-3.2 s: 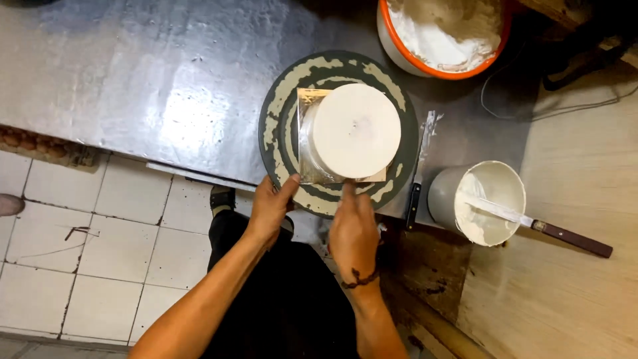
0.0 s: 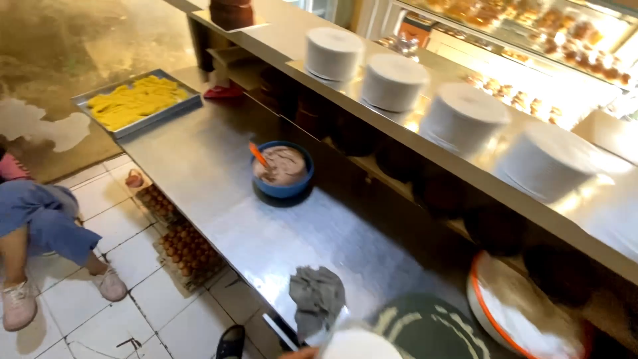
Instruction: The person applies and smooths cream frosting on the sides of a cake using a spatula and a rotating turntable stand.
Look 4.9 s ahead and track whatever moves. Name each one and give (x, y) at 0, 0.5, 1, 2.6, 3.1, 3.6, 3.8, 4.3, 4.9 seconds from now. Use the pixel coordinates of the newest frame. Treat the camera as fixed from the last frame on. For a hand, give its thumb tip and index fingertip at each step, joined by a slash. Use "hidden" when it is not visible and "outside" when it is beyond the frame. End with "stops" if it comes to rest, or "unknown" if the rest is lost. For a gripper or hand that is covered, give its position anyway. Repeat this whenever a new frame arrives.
white frosted cake on gold board: hidden (281, 100) (319, 37) (304, 24) stops
chocolate cake on gold board: (231, 12) (231, 12) (231, 12) outside (293, 156) (398, 339) (415, 343) stops

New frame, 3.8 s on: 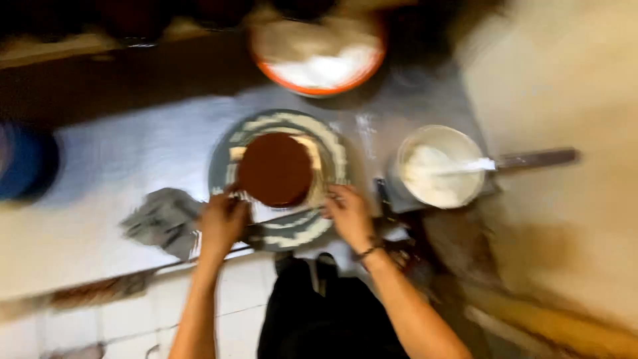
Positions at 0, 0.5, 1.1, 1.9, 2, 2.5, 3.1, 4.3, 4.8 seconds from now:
white frosting tub: (437, 168) (436, 165) (440, 165) (280, 116) (231, 149) outside outside outside (73, 124)
spatula with brown wooden handle: (501, 163) (490, 163) (500, 127) (371, 131) (351, 138) (257, 199) (329, 176) (321, 105) (315, 133)
left hand: (244, 206)/(238, 191) (385, 176)/(383, 170) (416, 148)/(407, 134) (242, 118)/(145, 32) (167, 134)/(84, 31) outside outside (49, 183)/outside (194, 144)/outside
right hand: (330, 200)/(330, 189) (503, 164)/(504, 139) (510, 135)/(484, 116) (418, 154)/(386, 120) (417, 153)/(359, 132) (306, 210)/(282, 188) (355, 209)/(347, 184) (385, 135)/(309, 73) unknown

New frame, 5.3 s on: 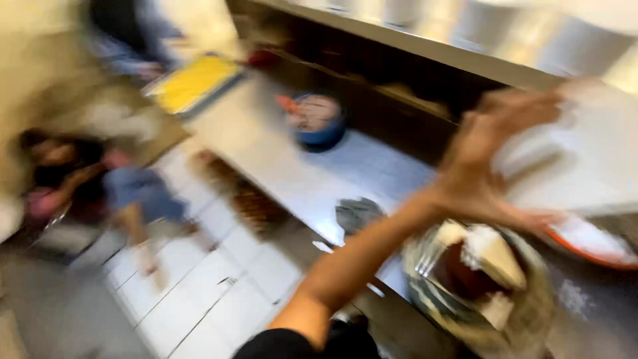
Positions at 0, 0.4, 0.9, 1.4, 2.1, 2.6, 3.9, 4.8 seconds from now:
worn green cake turntable: (477, 286) (477, 286) (477, 286) (477, 286) (477, 286) (477, 286) (477, 286) (470, 305)
white frosting tub: (576, 155) (603, 183) (519, 170) (511, 185) outside outside stops
spatula with brown wooden handle: (587, 281) (564, 288) (585, 355) outside outside outside stops
left hand: (550, 220)/(540, 123) (494, 177)/(438, 91) (444, 163)/(400, 117) (439, 175)/(402, 126) outside/(587, 356) outside (414, 234)/(418, 223) (446, 247)/(448, 238)

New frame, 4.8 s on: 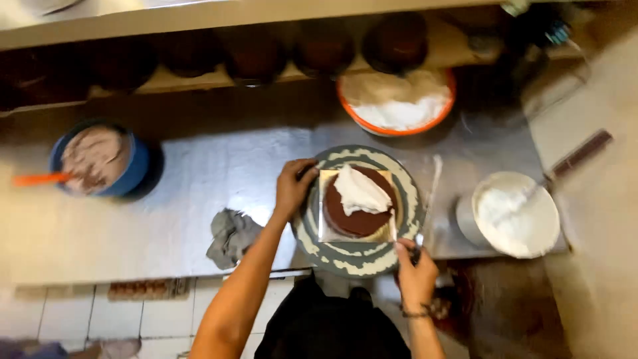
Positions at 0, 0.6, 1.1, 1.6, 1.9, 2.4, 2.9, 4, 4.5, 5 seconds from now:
long knife with black handle: (426, 217) (463, 211) (399, 211) (404, 216) (414, 221) (401, 231) (402, 255) (419, 239) (415, 248) (407, 261)
left hand: (313, 172)/(310, 162) (317, 230)/(290, 216) (319, 240)/(287, 224) (324, 244)/(289, 232) (325, 247)/(291, 236) (337, 253)/(328, 244) (328, 252)/(332, 243) (325, 268)/(327, 265) (309, 255)/(314, 250) (316, 262)/(319, 263)
right hand: (399, 246)/(402, 243) (469, 260)/(475, 235) (430, 237)/(414, 216) (441, 245)/(421, 229) (440, 255)/(430, 233) (437, 267)/(421, 242) (444, 283)/(427, 264) (444, 281)/(436, 253) (449, 285)/(439, 258) (448, 288)/(432, 271)

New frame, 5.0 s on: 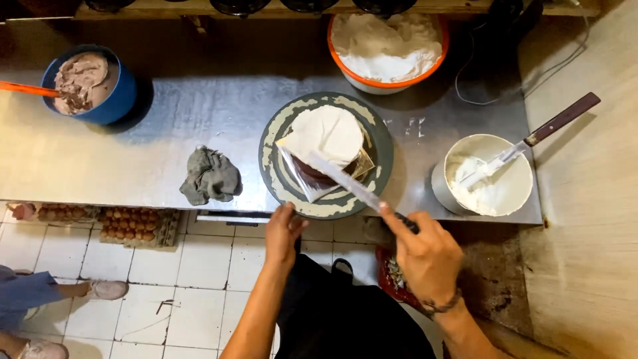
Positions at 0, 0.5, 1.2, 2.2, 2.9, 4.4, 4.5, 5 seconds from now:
long knife with black handle: (367, 196) (376, 190) (382, 177) (375, 182) (366, 186) (359, 188) (358, 186) (350, 193)
left hand: (289, 206)/(294, 208) (295, 210)/(298, 216) (287, 206)/(291, 205) (318, 223)/(324, 228) (330, 227)/(337, 231) (292, 208)/(305, 214) (312, 221)/(321, 226) (305, 214)/(304, 205)
right hand: (404, 225)/(389, 205) (405, 221)/(396, 198) (405, 219)/(399, 192) (400, 227)/(393, 199) (387, 232)/(383, 204) (376, 231)/(373, 200) (375, 231)/(371, 200) (365, 234)/(363, 203)

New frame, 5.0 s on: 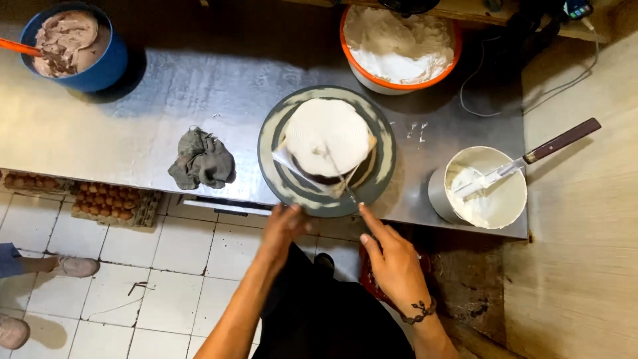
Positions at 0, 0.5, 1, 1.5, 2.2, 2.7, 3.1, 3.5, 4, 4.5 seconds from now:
chocolate cake on gold board: (326, 140) (335, 149) (335, 149) (335, 149) (335, 149) (325, 144) (321, 143) (327, 141) (332, 141) (340, 154)
worn green cake turntable: (327, 151) (330, 158) (330, 158) (330, 158) (330, 158) (322, 154) (320, 152) (326, 151) (329, 152) (335, 167)
long knife with black handle: (350, 192) (448, 225) (503, 286) (531, 238) (503, 184) (344, 110) (283, 146) (278, 124) (283, 149) (597, 181)
left hand: (299, 208)/(297, 199) (333, 246)/(339, 233) (433, 201)/(439, 210) (439, 195)/(437, 199) (378, 235)/(379, 224) (330, 209)/(332, 203) (311, 189)/(319, 188) (311, 186)/(317, 183) (310, 189)/(318, 185) (412, 274)/(420, 247)
right hand: (363, 236)/(363, 204) (443, 272)/(450, 249) (511, 330)/(532, 313) (540, 238)/(538, 234) (536, 205)/(532, 202) (375, 86)/(357, 85) (298, 131)/(289, 122) (291, 123)/(278, 117) (300, 146)/(291, 131) (624, 192)/(604, 174)

